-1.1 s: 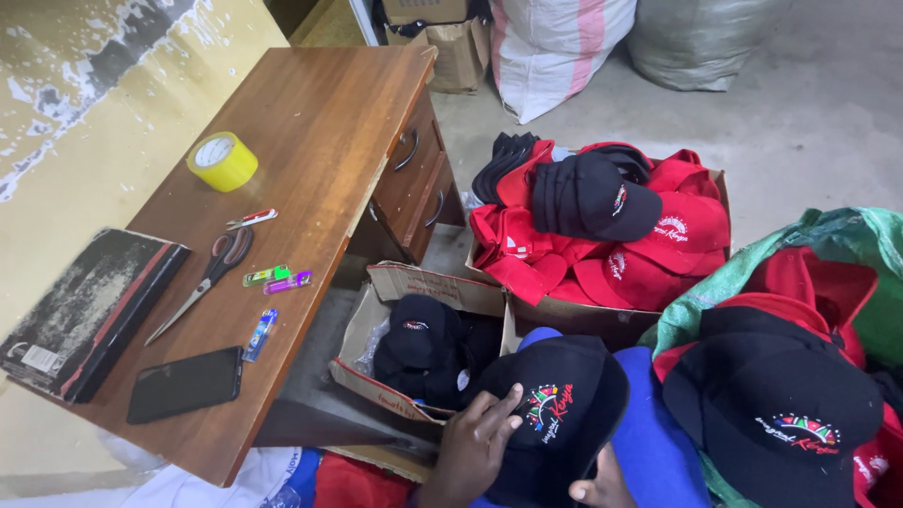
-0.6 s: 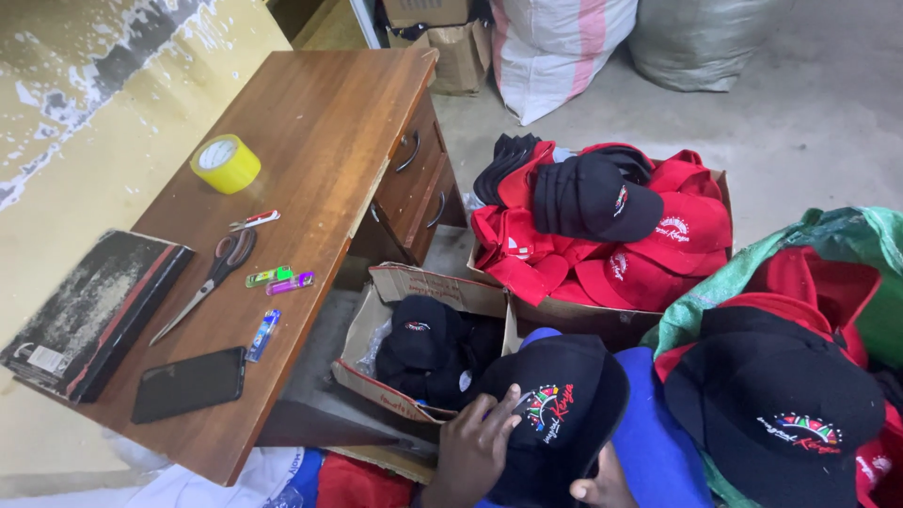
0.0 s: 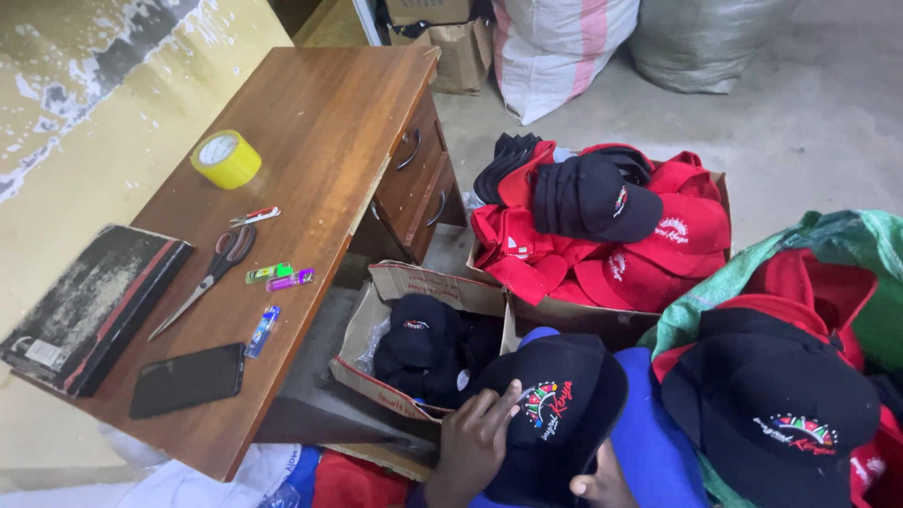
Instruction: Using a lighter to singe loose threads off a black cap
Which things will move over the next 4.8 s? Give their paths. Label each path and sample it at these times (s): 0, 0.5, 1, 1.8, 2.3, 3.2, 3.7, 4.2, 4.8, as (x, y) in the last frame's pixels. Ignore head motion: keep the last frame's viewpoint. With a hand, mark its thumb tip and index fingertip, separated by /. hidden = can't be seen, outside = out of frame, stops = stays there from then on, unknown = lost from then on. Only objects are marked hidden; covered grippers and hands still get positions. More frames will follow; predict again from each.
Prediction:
black cap with colorful Kenya embroidery: (552, 413) (563, 396) (554, 400) stops
left hand: (509, 414)/(519, 385) (535, 419)/(539, 388) (524, 415)/(531, 386) (526, 415)/(535, 387) (518, 410)/(530, 385) (516, 405)/(520, 373) (516, 408)/(530, 381) (516, 409)/(528, 383) (510, 405)/(526, 386)
right hand: (572, 487)/(583, 405) (581, 445)/(576, 397) (576, 461)/(575, 397) (580, 451)/(574, 395) (572, 461)/(572, 398) (566, 471)/(571, 404) stops

